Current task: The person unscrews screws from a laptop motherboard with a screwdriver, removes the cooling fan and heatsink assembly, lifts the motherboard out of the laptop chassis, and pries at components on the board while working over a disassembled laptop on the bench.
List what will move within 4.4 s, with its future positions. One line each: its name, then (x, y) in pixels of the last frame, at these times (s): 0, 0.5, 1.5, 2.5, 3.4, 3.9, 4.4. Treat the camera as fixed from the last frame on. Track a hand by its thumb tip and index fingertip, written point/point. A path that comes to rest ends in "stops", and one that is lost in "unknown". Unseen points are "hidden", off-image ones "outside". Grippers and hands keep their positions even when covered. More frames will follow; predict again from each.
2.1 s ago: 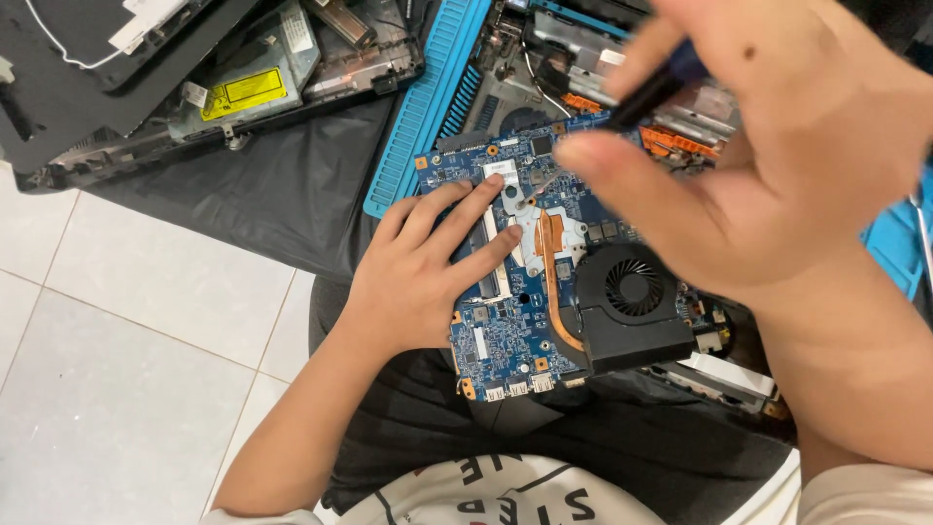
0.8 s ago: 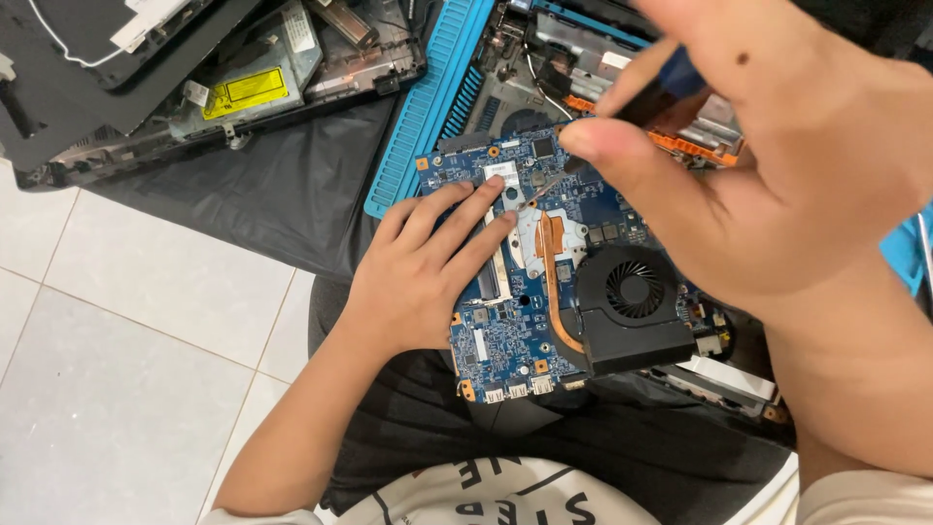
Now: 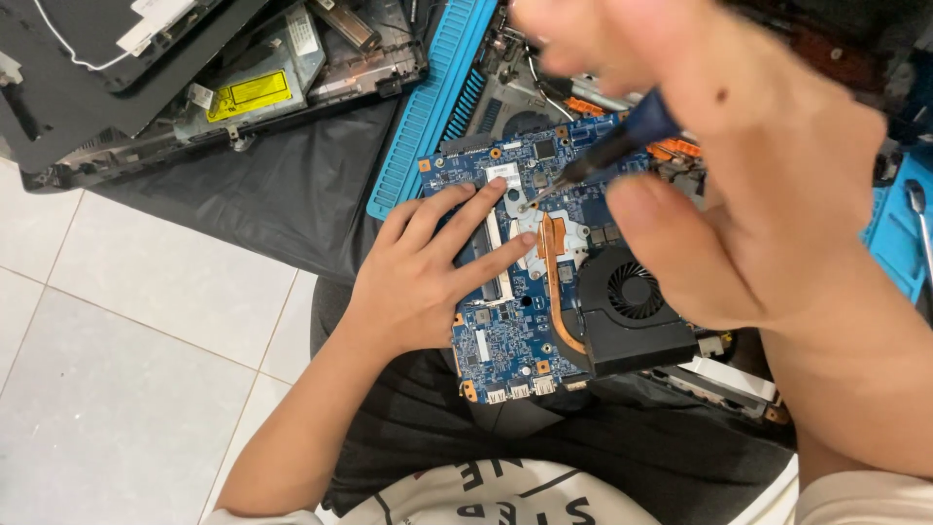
screwdriver with black and blue handle: (609, 152) (644, 128) (613, 118) (645, 135) (607, 135) (591, 139) (592, 135)
right hand: (589, 162)/(626, 58) (639, 134)/(654, 19) (601, 130)/outside (595, 147)/(650, 41) (636, 151)/(655, 34) (572, 139)/(597, 39) (591, 127)/(569, 50)

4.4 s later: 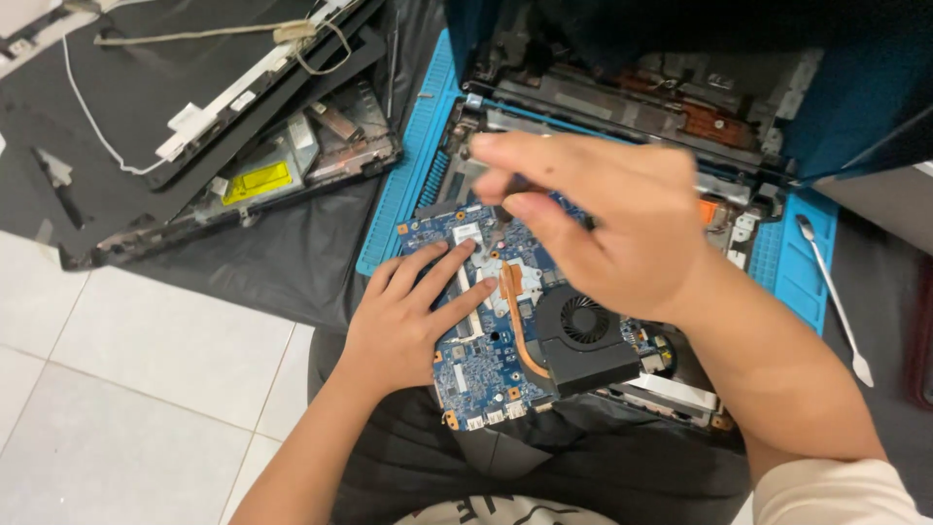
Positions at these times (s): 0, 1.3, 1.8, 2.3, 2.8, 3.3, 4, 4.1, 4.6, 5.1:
blue laptop motherboard with fan and heatsink: (525, 309) (516, 300) (517, 298) (518, 299) (515, 299) stops
screwdriver with black and blue handle: (513, 193) (511, 204) (502, 192) (531, 186) (506, 197) (502, 198) (499, 183) (499, 180) (530, 165) (717, 174)
right hand: (514, 187)/(487, 140) (492, 218)/(513, 118) (503, 208)/(512, 115) (498, 191)/(550, 85) (489, 209)/(509, 110) (496, 213)/(519, 121) (511, 181)/(501, 130) (514, 180)/(504, 121) (552, 170)/(553, 93) (745, 165)/(719, 208)

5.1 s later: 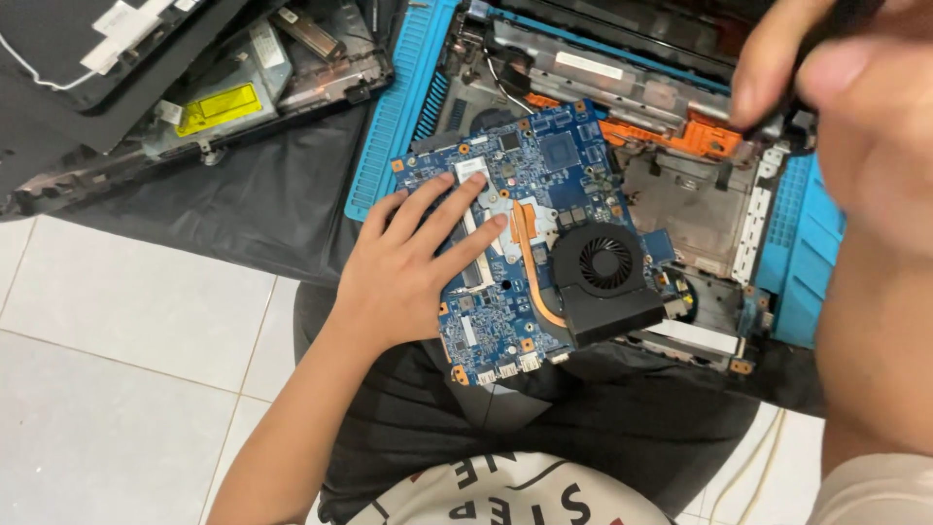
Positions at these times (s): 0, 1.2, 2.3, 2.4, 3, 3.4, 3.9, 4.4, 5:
blue laptop motherboard with fan and heatsink: (528, 242) (545, 243) (550, 242) (574, 242) (588, 240) (576, 240) stops
screwdriver with black and blue handle: (795, 90) (758, 259) (742, 252) (741, 253) (740, 258) (735, 256) (730, 258) (734, 262) (721, 266)
left hand: (474, 284)/(502, 216) (487, 265)/(504, 222) (547, 318)/(555, 277) (593, 318)/(607, 271) (617, 362)/(641, 260) stops
right hand: (833, 77)/(790, 133) (641, 354)/(623, 225) (666, 281)/(652, 263) (666, 287)/(652, 268) (666, 287)/(661, 267) (661, 288)/(657, 266) (654, 284)/(653, 269) (659, 286)/(651, 267) (644, 279)/(645, 262)

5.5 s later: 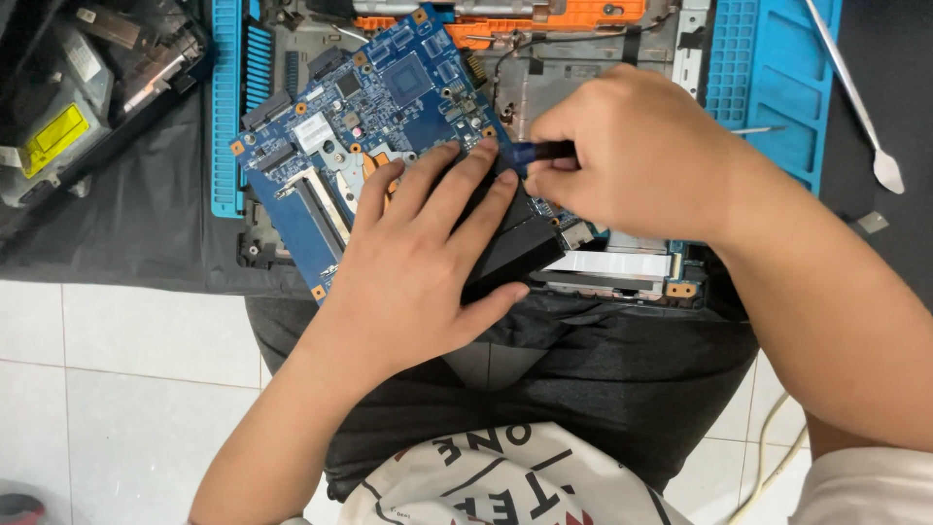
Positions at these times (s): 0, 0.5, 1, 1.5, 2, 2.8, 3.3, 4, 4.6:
screwdriver with black and blue handle: (634, 143) (637, 130) (627, 131) (629, 133) (622, 128) (649, 132) stops
left hand: (515, 295)/(502, 175) (510, 293)/(497, 173) (509, 296)/(493, 176) (512, 295)/(493, 178) (509, 297)/(490, 177) (510, 295)/(492, 177) (510, 289)/(490, 173) (506, 194)/(522, 162) (508, 196)/(511, 181)
right hand: (539, 180)/(560, 173) (561, 192)/(536, 167) (561, 192)/(535, 171) (556, 187)/(541, 168) (541, 189)/(545, 165) (566, 196)/(553, 187) (560, 183)/(543, 160) (566, 182)/(545, 160) (554, 186)/(543, 166)

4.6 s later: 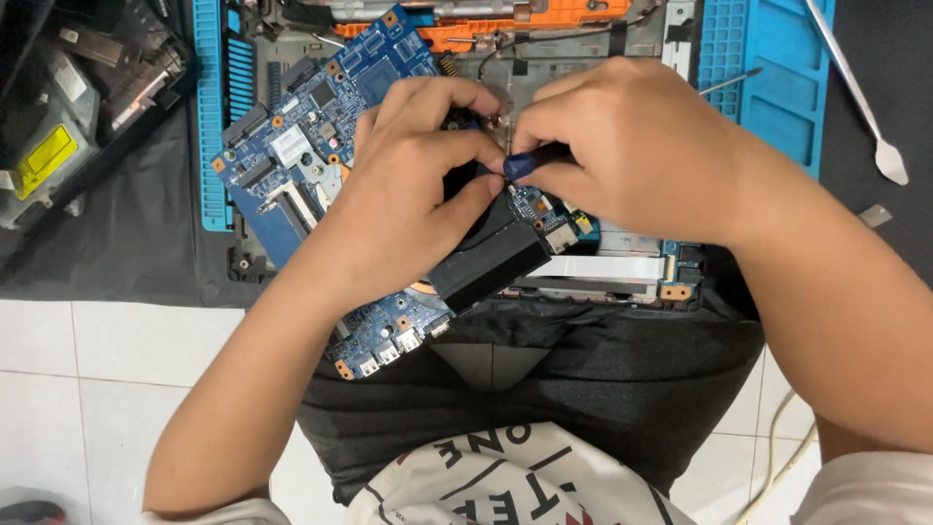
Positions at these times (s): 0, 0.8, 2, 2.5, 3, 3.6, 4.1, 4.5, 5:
screwdriver with black and blue handle: (627, 122) (622, 147) (614, 117) (648, 100) stops
left hand: (492, 191)/(494, 176) (490, 184)/(493, 180) (493, 191)/(491, 179) (494, 188)/(501, 171) (479, 211)/(487, 201) (445, 284)/(446, 205) (473, 349)/(452, 285) (473, 337)/(466, 260) (476, 335)/(466, 259)
right hand: (539, 180)/(527, 159) (537, 197)/(528, 177) (557, 169)/(544, 143) (743, 193)/(693, 163) (525, 215)/(523, 190) (507, 216)/(502, 206) (512, 216)/(501, 204) (531, 214)/(516, 204) (530, 208)/(523, 199)

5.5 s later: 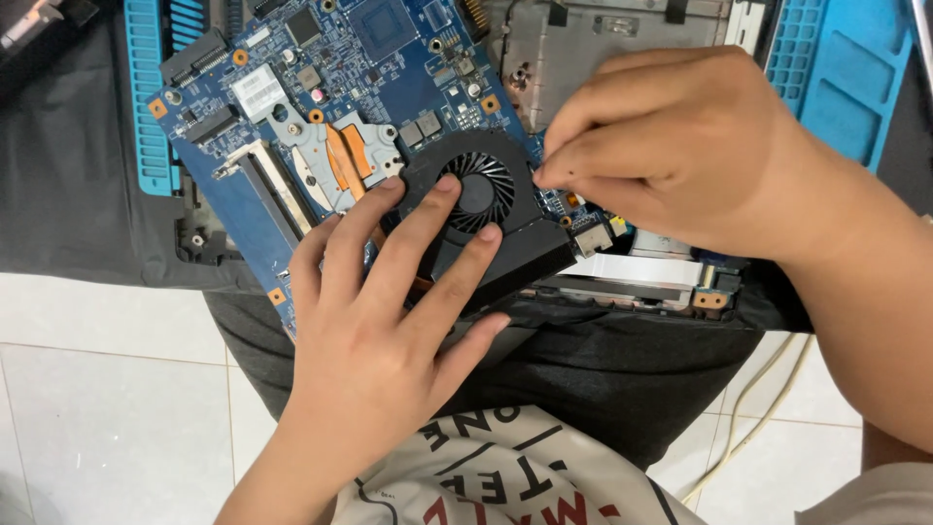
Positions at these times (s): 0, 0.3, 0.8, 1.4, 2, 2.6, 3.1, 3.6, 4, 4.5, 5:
blue laptop motherboard with fan and heatsink: (379, 160) (380, 162) (376, 161) (386, 160) (385, 158) (423, 210) (460, 374) (328, 133) (374, 105) (352, 88) (373, 124)
left hand: (495, 320)/(488, 236) (504, 316)/(483, 229) (516, 297)/(509, 203) (374, 345)/(317, 266) (280, 339)/(222, 250) (249, 311)/(197, 316) (264, 461)/(230, 471) (244, 285)/(234, 245) (302, 244)/(281, 211) (313, 271)/(289, 210) (340, 278)/(338, 241)
right hand: (559, 186)/(558, 182) (558, 191)/(558, 185) (582, 188)/(564, 179) (602, 192)/(566, 175) (624, 135)/(579, 72) (645, 156)/(651, 93) (615, 138)/outside (637, 138)/outside (614, 44)/outside (566, 125)/outside (558, 164)/outside

